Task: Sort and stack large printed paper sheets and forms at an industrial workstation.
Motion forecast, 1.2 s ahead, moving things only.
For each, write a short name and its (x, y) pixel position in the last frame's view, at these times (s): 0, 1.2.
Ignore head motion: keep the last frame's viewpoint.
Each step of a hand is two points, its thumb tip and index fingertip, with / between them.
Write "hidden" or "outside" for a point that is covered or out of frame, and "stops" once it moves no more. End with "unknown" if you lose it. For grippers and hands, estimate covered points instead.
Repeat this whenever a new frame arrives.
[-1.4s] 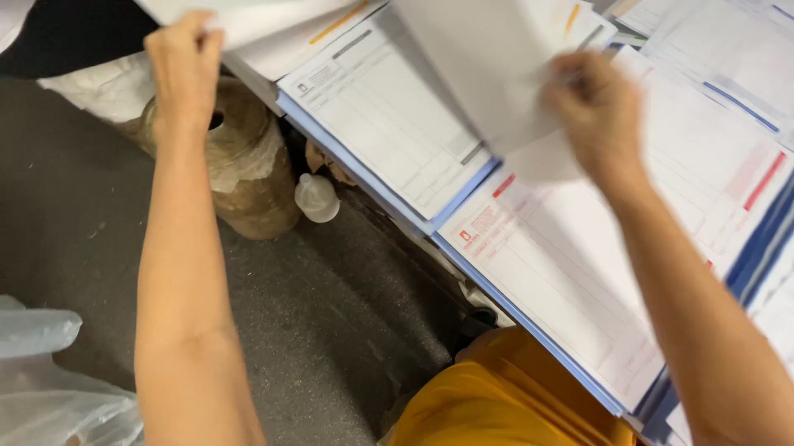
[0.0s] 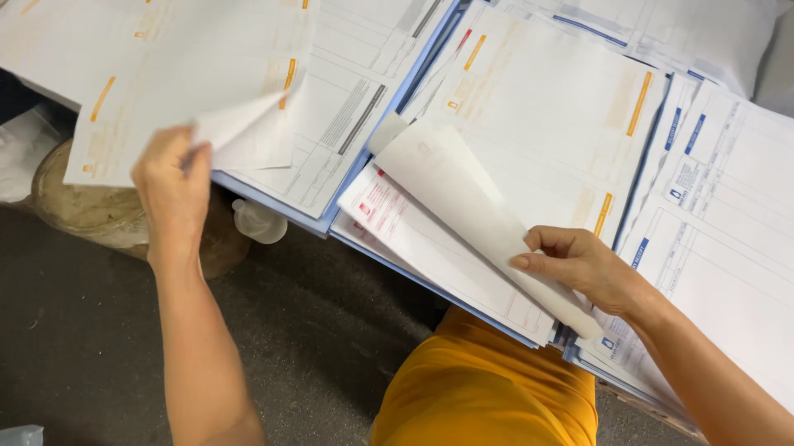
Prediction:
collated stack of printed forms: (527, 173) (668, 200)
orange and grey printed form sheets: (192, 81) (228, 117)
left hand: (202, 147)/(196, 126) (295, 206)/(311, 195)
right hand: (518, 261)/(529, 274) (683, 366)/(685, 347)

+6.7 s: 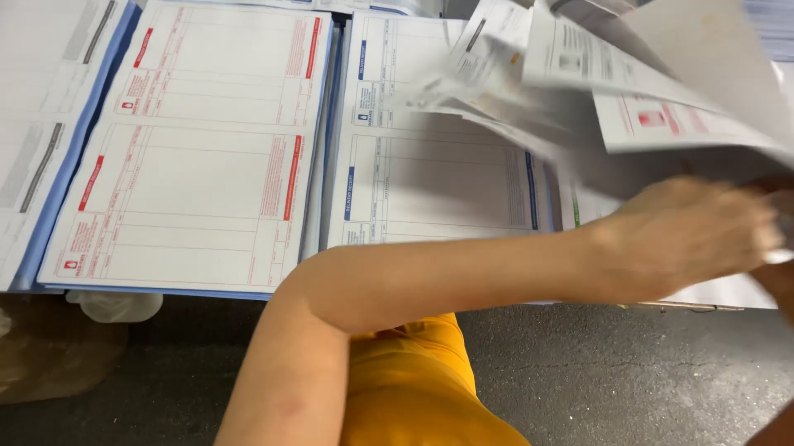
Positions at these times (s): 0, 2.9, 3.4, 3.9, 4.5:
collated stack of printed forms: (658, 87) hidden hidden (542, 124) (551, 124)
orange and grey printed form sheets: hidden outside (134, 134) (167, 149) (146, 128)
left hand: (757, 253)/(755, 234) outside (175, 291)/(177, 270) (156, 274)/(148, 272) (198, 251)/(203, 229)

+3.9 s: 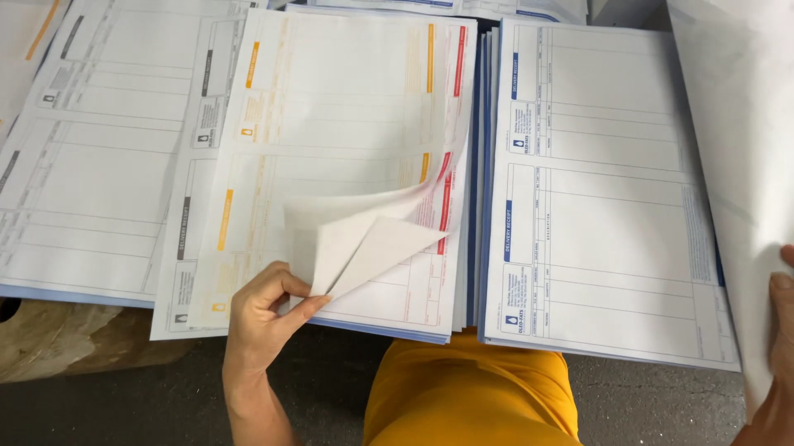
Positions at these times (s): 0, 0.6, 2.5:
collated stack of printed forms: (744, 149) (779, 155) outside
orange and grey printed form sheets: (335, 167) (364, 161) (687, 196)
left hand: (324, 299)/(316, 296) (404, 293)/(417, 273) (771, 338)/outside
right hand: (780, 280)/(781, 257) (775, 281)/(782, 258) outside

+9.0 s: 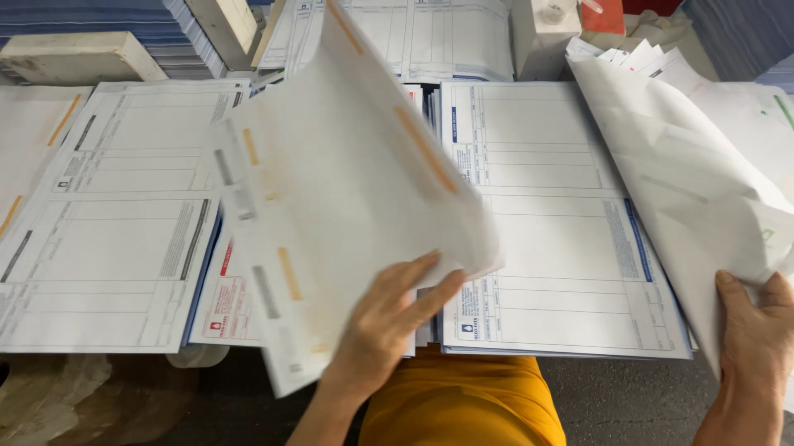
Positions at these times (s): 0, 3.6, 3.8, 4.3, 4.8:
collated stack of printed forms: (695, 180) (599, 176) (526, 241) (552, 146) (557, 86)
left hand: (419, 295)/(450, 279) (310, 133)/(337, 145) (336, 134)/(375, 133) (295, 41)/(302, 44) (336, 77)/(295, 21)
right hand: (722, 281)/(737, 274) (791, 154)/outside (689, 202)/(707, 173) (783, 148)/(786, 134) outside

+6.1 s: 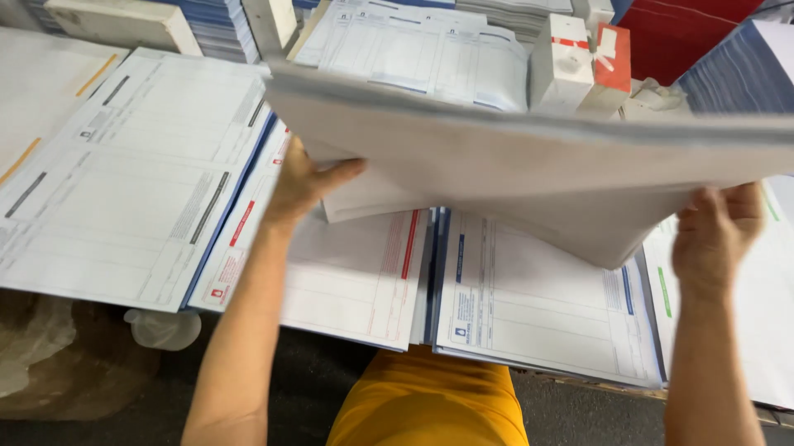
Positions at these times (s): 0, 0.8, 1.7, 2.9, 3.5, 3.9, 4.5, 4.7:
collated stack of printed forms: (521, 161) (528, 179) (498, 167) outside outside stops
left hand: (361, 162)/(331, 96) (341, 173)/(337, 140) (338, 139)/(333, 117) (528, 300)/(523, 254) (530, 296)/(523, 249) (529, 298)/(521, 250) (530, 303)/(523, 256) (529, 304)/(524, 258)
right hand: (706, 217)/(703, 205) (687, 229)/(723, 198) (713, 209)/(721, 189) outside outside (760, 301)/(781, 284) stops

